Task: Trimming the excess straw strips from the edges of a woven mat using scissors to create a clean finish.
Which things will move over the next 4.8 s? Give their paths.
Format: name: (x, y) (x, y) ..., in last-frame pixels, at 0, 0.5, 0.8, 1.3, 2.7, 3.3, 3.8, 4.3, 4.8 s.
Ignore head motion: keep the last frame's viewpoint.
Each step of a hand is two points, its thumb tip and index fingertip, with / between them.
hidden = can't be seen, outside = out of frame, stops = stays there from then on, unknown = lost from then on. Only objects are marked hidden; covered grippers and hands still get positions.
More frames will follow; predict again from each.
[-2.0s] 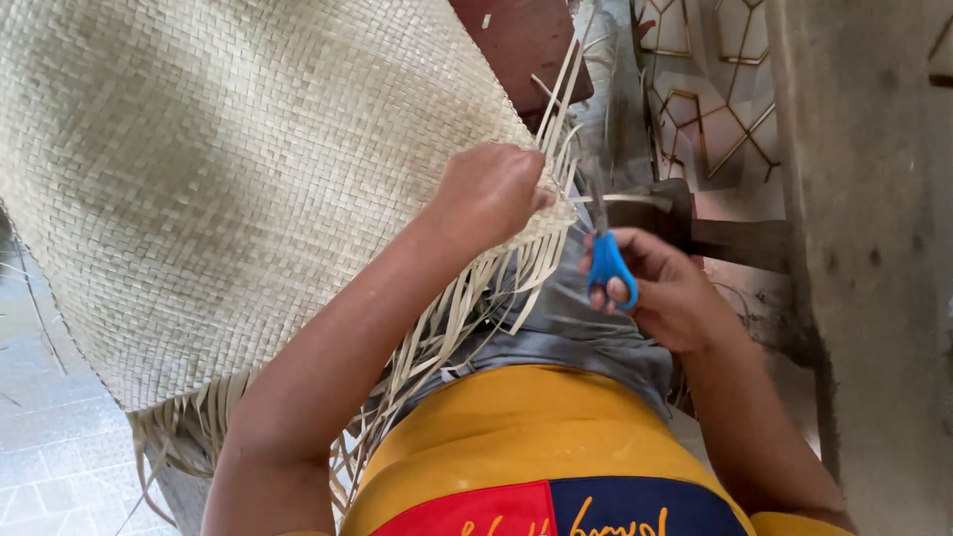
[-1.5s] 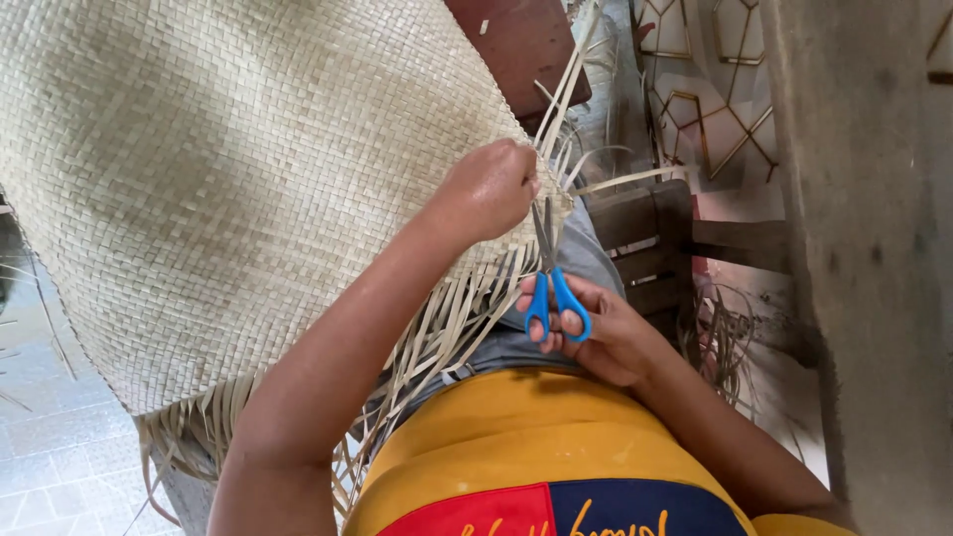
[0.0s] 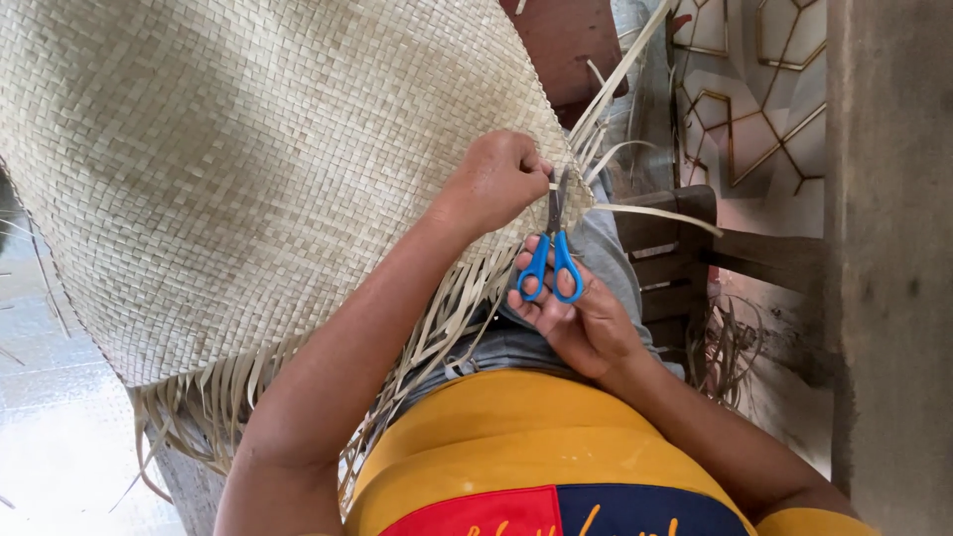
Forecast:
blue-handled scissors: (554, 241) (554, 243) (628, 265) (580, 147) (607, 138) (653, 24) outside (549, 15) (547, 125)
woven straw mat: (268, 149) (261, 150) (269, 161) (269, 161) (258, 139) (252, 50) outside hidden (490, 31)
left hand: (545, 174)/(535, 191) (541, 171)/(527, 185) (432, 168)/(436, 157) outside (50, 180)/outside outside unknown
right hand: (557, 271)/(526, 242) (552, 277)/(531, 248) (597, 302)/(606, 255) (581, 189)/(591, 142) (613, 180)/(608, 135) (631, 49)/(647, 5) outside (537, 89)/(511, 26) (535, 157)/(554, 91)

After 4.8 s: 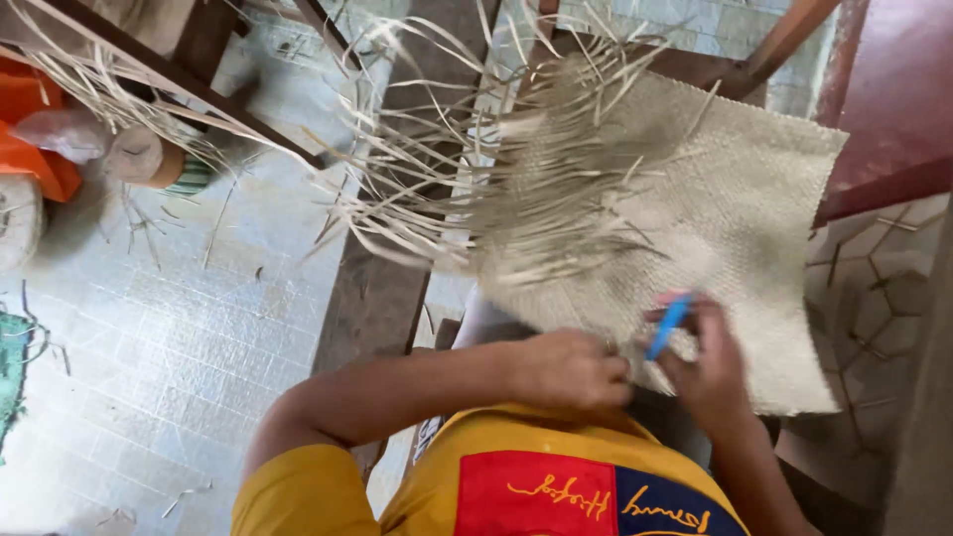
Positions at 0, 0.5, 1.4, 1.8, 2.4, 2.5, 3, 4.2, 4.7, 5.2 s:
blue-handled scissors: (675, 316) (589, 311) (776, 317) (781, 329) (811, 323) (808, 318) (729, 338) (640, 195) (671, 227) (653, 243)
woven straw mat: (663, 238) (669, 226) (693, 218) (704, 208) (690, 229) (696, 229) (742, 231) (698, 220) stops
left hand: (612, 385)/(606, 384) (468, 305)/(474, 298) (430, 258)/(429, 243) (495, 270)/(486, 258) (567, 352)/(551, 362) (624, 363)/(628, 351) (648, 282)/(636, 234) (611, 282)/(633, 254) (577, 237)/(597, 222) (587, 250)/(587, 237)
right hand: (655, 331)/(691, 298) (577, 352)/(593, 302) (741, 340)/(784, 320) (742, 340)/(800, 326) (773, 335)/(826, 321) (763, 334)/(815, 316) (704, 353)/(730, 330) (625, 221)/(630, 200) (658, 260)/(676, 228) (682, 261)/(659, 234)

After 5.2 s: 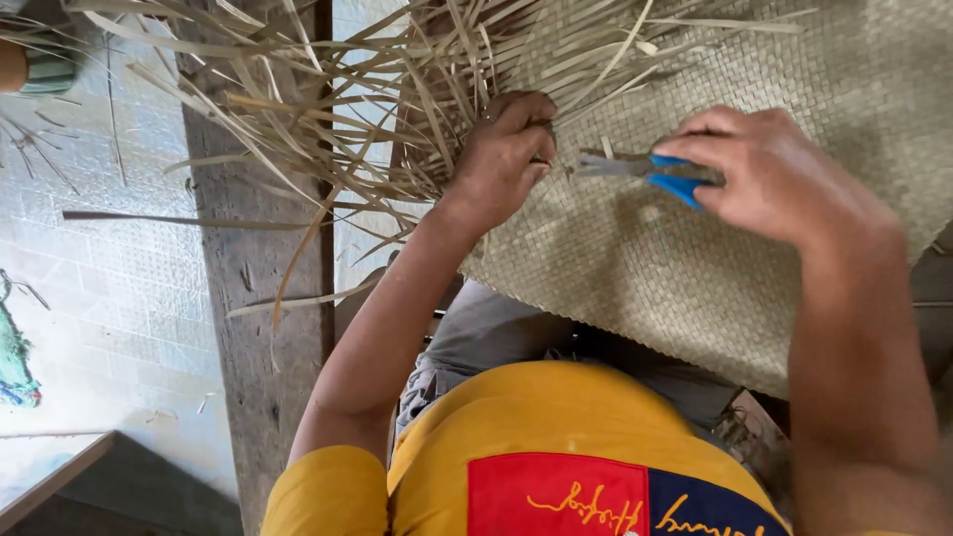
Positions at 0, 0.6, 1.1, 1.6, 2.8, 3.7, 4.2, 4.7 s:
blue-handled scissors: (643, 167) (627, 150) (605, 154) (609, 162) (616, 155) (587, 157) (608, 168) (604, 164)
left hand: (550, 169)/(545, 154) (563, 159)/(548, 158) (563, 155)/(552, 160) (551, 129)/(544, 139) (548, 164)/(539, 164) (545, 156)/(540, 159) (527, 124)/(534, 115) (536, 157)/(552, 156)
right hand: (684, 197)/(654, 153) (692, 162)/(639, 131) (670, 163)/(616, 135) (673, 155)/(617, 144) (676, 173)/(631, 138) (650, 166)/(601, 147) (659, 181)/(617, 153) (662, 178)/(615, 149)

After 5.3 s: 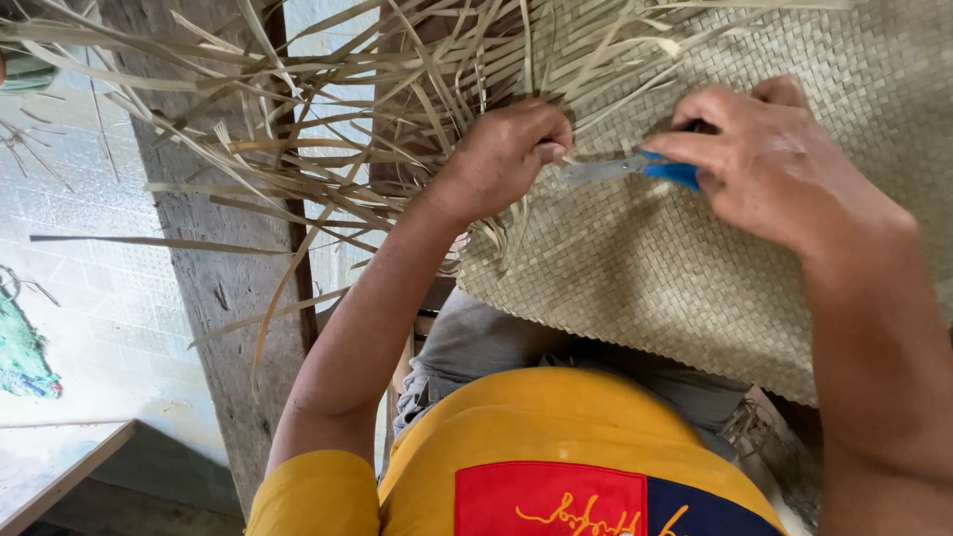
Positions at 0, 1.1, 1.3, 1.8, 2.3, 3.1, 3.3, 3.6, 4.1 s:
blue-handled scissors: (633, 165) (742, 147) (726, 144) (731, 148) (680, 128) (695, 139) (763, 159) (779, 204) (679, 319)
left hand: (561, 153)/(561, 153) (372, 97)/(394, 72) (623, 177)/(651, 172) (622, 131)/(633, 127) (615, 126)/(621, 124) (586, 87)/(590, 81) (534, 87)/(531, 87) (468, 253)/(482, 254) (552, 280)/(584, 289)
right hand: (709, 173)/(649, 152) (796, 189)/(770, 131) (784, 175)/(751, 123) (790, 170)/(754, 128) (736, 134)/(708, 130) (775, 141)/(711, 133) (832, 179)/(782, 149) (825, 227)/(793, 191) (733, 347)/(684, 305)

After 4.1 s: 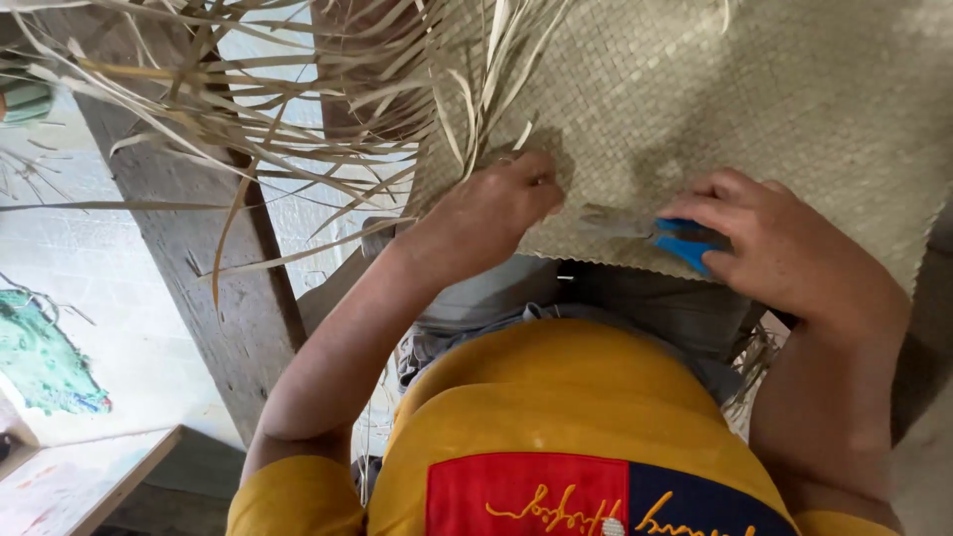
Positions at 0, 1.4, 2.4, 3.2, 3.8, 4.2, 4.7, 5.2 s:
blue-handled scissors: (655, 231) (615, 223) (614, 219) (602, 214) (636, 122) (615, 168) (601, 187) outside
left hand: (511, 202)/(545, 206) (509, 208)/(535, 214) (512, 208)/(540, 214) (640, 121)/(642, 7) (589, 12)/outside outside outside outside
right hand: (715, 251)/(659, 215) (673, 235)/(622, 209) (673, 229)/(624, 211) (650, 232)/(610, 209) (670, 155)/(638, 122) (665, 189)/(619, 160) (662, 205)/(608, 181) outside

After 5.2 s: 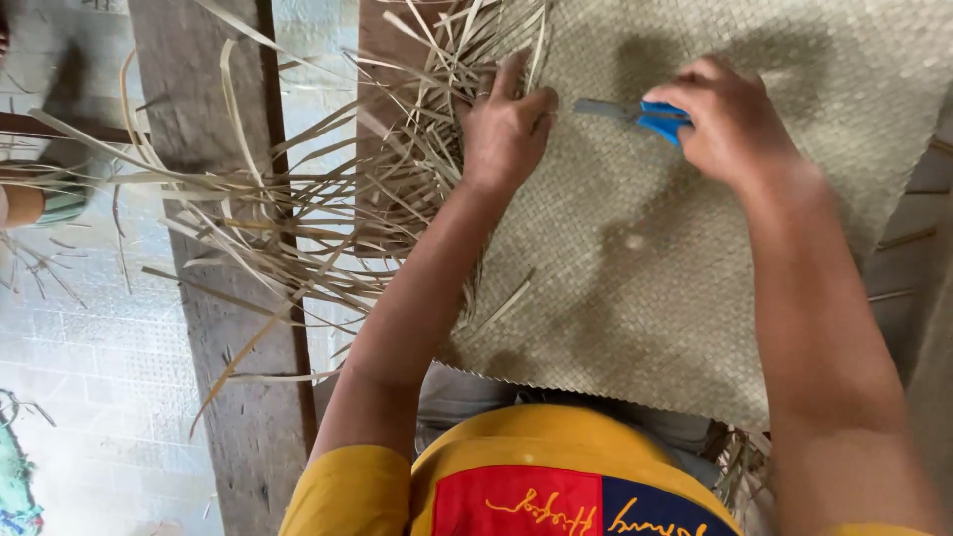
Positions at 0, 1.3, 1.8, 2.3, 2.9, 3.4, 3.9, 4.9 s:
blue-handled scissors: (634, 113) (585, 103) (638, 104) (640, 137) (632, 136) (621, 142) (590, 142) (658, 111)
left hand: (548, 109)/(549, 109) (529, 103)/(544, 106) (347, 60)/(363, 52) (500, 204)/(557, 185) (524, 171)/(555, 150) (547, 126)/(552, 145) (550, 141)/(545, 152) (151, 73)/(142, 31)
right hand: (683, 130)/(649, 100) (624, 99)/(587, 91) (688, 107)/(640, 94) (693, 154)/(641, 126) (693, 147)/(647, 126) (674, 148)/(628, 130) (636, 139)/(595, 139) (685, 136)/(670, 94)

